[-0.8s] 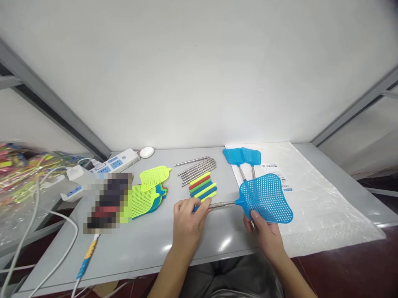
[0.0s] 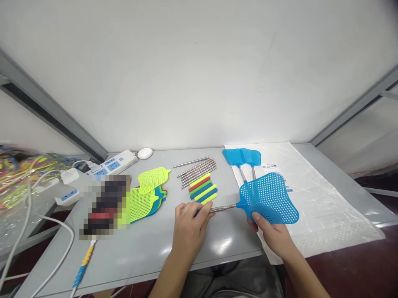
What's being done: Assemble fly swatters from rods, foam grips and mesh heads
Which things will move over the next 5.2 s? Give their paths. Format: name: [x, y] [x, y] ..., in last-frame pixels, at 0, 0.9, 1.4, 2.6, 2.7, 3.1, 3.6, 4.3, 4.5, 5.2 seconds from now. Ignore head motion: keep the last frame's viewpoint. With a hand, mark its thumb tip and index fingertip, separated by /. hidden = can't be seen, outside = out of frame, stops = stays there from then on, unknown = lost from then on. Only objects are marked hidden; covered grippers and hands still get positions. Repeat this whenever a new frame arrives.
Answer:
blue mesh swatter head: [267, 199] [280, 197] [284, 195] [282, 177] [288, 178] [300, 166] [286, 156] [296, 149] [281, 155] [303, 158]
telescopic rod with blue grip: [214, 209] [224, 213] [231, 216] [248, 204] [254, 204] [267, 206] [272, 191] [277, 188] [265, 202] [253, 222]
left hand: [209, 211]/[212, 205] [220, 218]/[224, 212] [228, 221]/[229, 220] [249, 206]/[249, 216] [258, 207]/[259, 215] [267, 213]/[266, 217] [274, 201]/[274, 211] [276, 202]/[273, 191] [275, 185]/[275, 188] [257, 226]/[252, 243]
right hand: [252, 213]/[253, 225] [266, 211]/[271, 226] [271, 210]/[282, 227] [264, 191]/[268, 206] [260, 194]/[261, 208] [274, 185]/[280, 202] [271, 182]/[270, 194] [286, 165]/[274, 175] [274, 173]/[262, 179] [280, 178]/[265, 179]

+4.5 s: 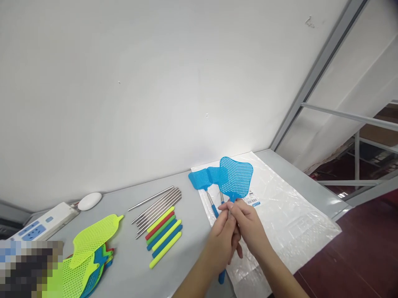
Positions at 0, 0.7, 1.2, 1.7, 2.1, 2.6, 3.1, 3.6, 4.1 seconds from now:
blue mesh swatter head: [236, 177] [246, 183] [251, 189] [233, 197] [268, 179] [273, 178] [260, 185] [282, 200] [302, 195]
telescopic rod with blue grip: [227, 238] [208, 279] [212, 268] [208, 266] [215, 274] [204, 275] [187, 284] [189, 275] [176, 257]
left hand: [234, 213]/[239, 213] [213, 284]/outside [210, 275]/outside [208, 273]/outside [205, 295]/outside outside [203, 267]/[203, 283] [201, 266]/[196, 284] [165, 262]/[155, 283]
right hand: [230, 201]/[222, 208] [230, 209]/[219, 212] [235, 213]/[228, 219] [218, 227]/[210, 239] [253, 199]/[244, 205] [234, 223]/[226, 234] [210, 243]/[205, 249] [254, 214]/[245, 222] [275, 200]/[261, 203]

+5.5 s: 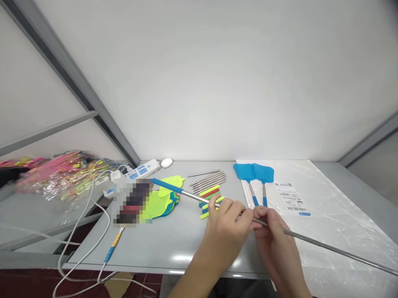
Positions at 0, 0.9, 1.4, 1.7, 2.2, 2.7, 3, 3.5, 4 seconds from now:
blue mesh swatter head: hidden outside [386, 205] [387, 204] [384, 208] [380, 212] outside outside outside
telescopic rod with blue grip: [286, 232] [267, 217] [252, 212] [250, 212] [251, 211] [250, 213] [265, 215] [275, 216] [273, 218]
left hand: [253, 219]/[252, 217] [193, 216]/[190, 207] [181, 209]/[189, 206] [184, 210]/[189, 208] [187, 209]/[193, 208] [188, 210]/[193, 208] [203, 216]/[208, 213] [185, 212]/[193, 209] [178, 208]/[189, 207]
right hand: [267, 210]/[259, 214] [294, 199]/[292, 206] unknown

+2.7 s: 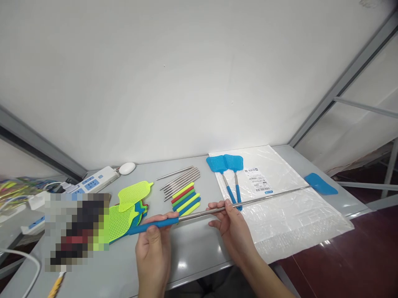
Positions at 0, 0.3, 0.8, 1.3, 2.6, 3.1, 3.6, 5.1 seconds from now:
blue mesh swatter head: [320, 184] [331, 181] [359, 176] [352, 190] [353, 200] [322, 193] [306, 203] [251, 154]
telescopic rod with blue grip: [224, 208] [238, 207] [246, 206] [244, 209] [243, 215] [215, 210] [221, 219] [245, 205]
left hand: [154, 224]/[162, 219] [174, 226]/[181, 220] [148, 230]/[160, 222] [138, 228]/[155, 220] [152, 226]/[165, 219] [133, 223]/[146, 217] [177, 226]/[181, 221] [243, 219]/[248, 231]
right hand: [228, 199]/[218, 206] [220, 205]/[205, 210] [224, 206]/[212, 211] [227, 209]/[220, 210] [220, 220]/[219, 217] [247, 202]/[241, 203] [228, 220]/[226, 217] [239, 203]/[231, 200]

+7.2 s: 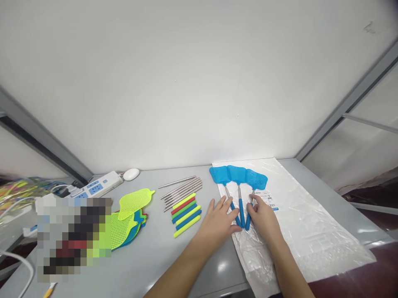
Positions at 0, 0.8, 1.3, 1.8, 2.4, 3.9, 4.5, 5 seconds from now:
neon yellow mesh swatter head: [136, 201] [136, 201] [136, 201] [136, 201] [135, 207] [226, 217] [221, 213] [208, 213]
silver metal rod: [177, 182] [177, 182] [177, 182] [174, 182] [171, 183] [268, 223] [257, 231] [240, 235]
neon yellow foam grip: [187, 226] [187, 226] [187, 226] [187, 226] [187, 226] [187, 226] [187, 226] [183, 250]
left hand: [241, 230]/[240, 211] [235, 234]/[237, 217] [162, 260]/[169, 254] [169, 261]/[171, 257] [170, 255]/[170, 254] [186, 189]/[186, 185] [177, 249]/[179, 242] [176, 259]/[182, 246]
right hand: [250, 203]/[249, 197] [250, 203]/[251, 198] [188, 193]/[191, 187] [164, 189]/[162, 192] [152, 204]/[147, 203] [249, 229]/[240, 221] [234, 225]/[231, 226] [218, 223]/[213, 219]

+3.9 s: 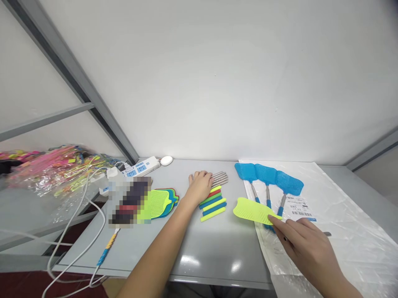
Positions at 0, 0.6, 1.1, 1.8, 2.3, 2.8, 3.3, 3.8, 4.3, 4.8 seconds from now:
neon yellow mesh swatter head: [254, 212] [248, 207] [236, 204] [212, 205] [212, 205] [212, 205] [212, 205] [212, 205] [234, 204] [238, 206]
silver metal rod: [303, 228] [288, 233] [270, 232] [225, 216] [226, 219] [217, 233] [200, 244] [212, 226] [189, 216] [219, 233]
neon yellow foam grip: [213, 214] [213, 214] [210, 231] [209, 225] [211, 227] [204, 241] [179, 255] [202, 236] [184, 234] [211, 250]
left hand: [213, 179]/[212, 175] [204, 229]/[205, 224] [204, 237]/[210, 227] [208, 227]/[215, 224] [209, 228]/[217, 225] [188, 225]/[206, 225] [159, 215]/[182, 231] [196, 228]/[203, 239] [190, 230]/[197, 241] [219, 252]/[226, 268]
right hand: [279, 229]/[270, 218] [262, 221]/[258, 222] [247, 215]/[241, 210] [250, 187]/[229, 216] [245, 193]/[226, 223] [241, 212]/[223, 242] [227, 220]/[209, 252] [221, 197]/[211, 221] [230, 219]/[237, 202] [248, 213]/[243, 201]

